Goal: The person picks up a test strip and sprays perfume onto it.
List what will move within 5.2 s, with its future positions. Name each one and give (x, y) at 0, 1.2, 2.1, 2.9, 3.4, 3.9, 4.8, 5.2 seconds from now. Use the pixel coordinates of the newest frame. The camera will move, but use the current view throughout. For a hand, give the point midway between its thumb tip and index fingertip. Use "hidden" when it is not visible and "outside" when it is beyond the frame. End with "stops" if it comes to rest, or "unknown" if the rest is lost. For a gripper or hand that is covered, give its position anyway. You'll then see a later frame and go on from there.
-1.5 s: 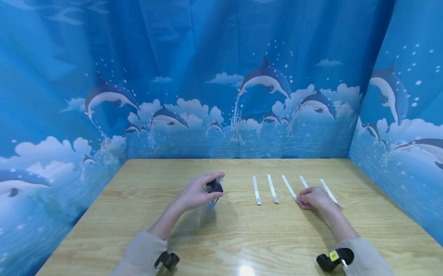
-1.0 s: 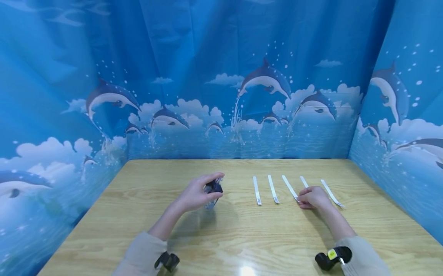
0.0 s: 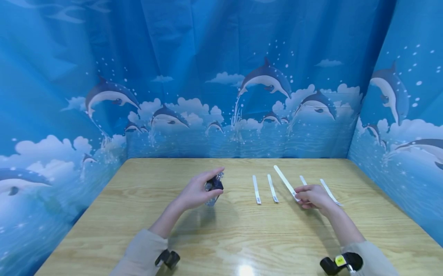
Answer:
dark glass perfume bottle: (215, 187) (216, 188) (219, 190) (223, 188) (221, 191) (222, 191) stops
white paper test strip: (287, 183) (266, 186) (253, 190) (251, 191) (252, 190) (253, 188) stops
left hand: (223, 179) (225, 181) (228, 183) (232, 184) (231, 185) (232, 186) (235, 186) (235, 187)
right hand: (294, 196) (272, 199) (260, 204) (258, 204) (259, 203) (260, 202) stops

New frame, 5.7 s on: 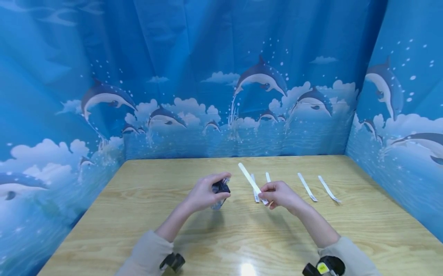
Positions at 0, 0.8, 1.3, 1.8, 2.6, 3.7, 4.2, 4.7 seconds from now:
dark glass perfume bottle: (220, 191) (214, 188) (212, 188) (213, 190) stops
white paper test strip: (253, 183) (267, 177) (281, 176) (288, 181) (286, 186) (287, 187) (283, 183) (283, 183)
left hand: (230, 184) (223, 180) (221, 180) (223, 182) stops
right hand: (259, 196) (272, 189) (285, 189) (292, 193) (292, 195) (295, 196) (295, 195) (281, 195)

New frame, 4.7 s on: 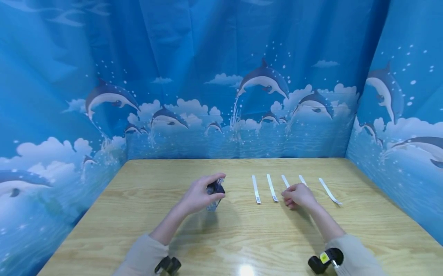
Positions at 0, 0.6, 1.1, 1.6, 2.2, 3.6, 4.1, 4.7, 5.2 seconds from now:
dark glass perfume bottle: (215, 192) (215, 192) (214, 193) (213, 194) (213, 194) (218, 190) (218, 188) (224, 188) (223, 189)
white paper test strip: (271, 188) (271, 188) (271, 188) (271, 188) (268, 186) (256, 183) (253, 184) stops
right hand: (283, 196) (276, 197) (275, 198) (273, 197) (275, 198) (262, 195) (260, 197) stops

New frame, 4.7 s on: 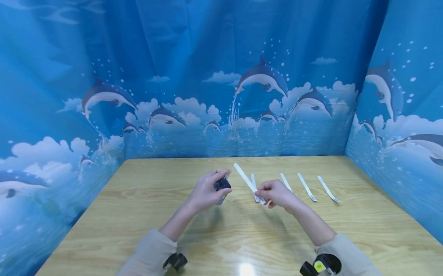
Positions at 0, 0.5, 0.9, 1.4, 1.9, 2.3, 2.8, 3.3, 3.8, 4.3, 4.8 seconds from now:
dark glass perfume bottle: (222, 187) (221, 188) (222, 189) (221, 188) (225, 190) (224, 190) (220, 189) (216, 189) (214, 190) stops
white paper test strip: (249, 183) (250, 181) (250, 181) (249, 182) (251, 181) (252, 180) (253, 178) (265, 174) (274, 178) (272, 185) (270, 185)
right hand: (256, 196) (256, 194) (255, 194) (254, 195) (255, 193) (256, 192) (257, 190) (270, 187) (278, 189) (276, 193) (275, 196)

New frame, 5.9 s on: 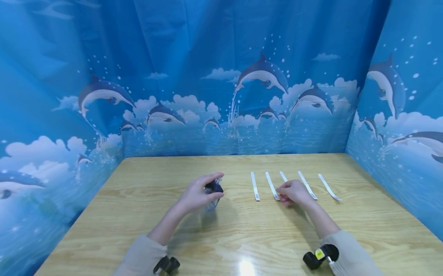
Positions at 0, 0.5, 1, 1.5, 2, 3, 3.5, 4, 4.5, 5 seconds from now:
white paper test strip: (255, 186) (255, 186) (255, 186) (255, 186) (254, 186) (256, 185) (255, 184) (249, 189) stops
right hand: (277, 192) (265, 194) (260, 198) (257, 196) (255, 198) (259, 196) (259, 195) (256, 201) stops

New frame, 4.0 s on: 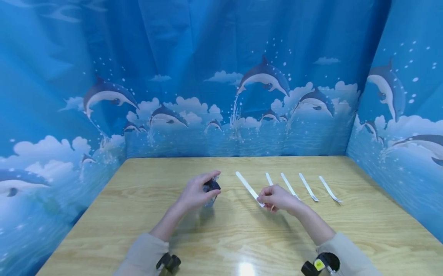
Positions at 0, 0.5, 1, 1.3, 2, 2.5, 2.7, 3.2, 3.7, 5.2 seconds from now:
dark glass perfume bottle: (211, 189) (217, 190) (220, 191) (220, 190) (222, 193) (224, 194) (223, 193) (218, 189) (206, 187) (180, 176)
white paper test strip: (251, 190) (248, 190) (249, 189) (249, 187) (249, 186) (249, 186) (249, 185) (253, 185) (255, 184) (259, 178)
left hand: (220, 182) (226, 184) (230, 186) (229, 184) (232, 188) (235, 190) (234, 188) (225, 182) (208, 180) (181, 169)
right hand: (258, 201) (256, 203) (256, 202) (257, 201) (257, 200) (257, 199) (257, 199) (260, 199) (262, 198) (261, 183)

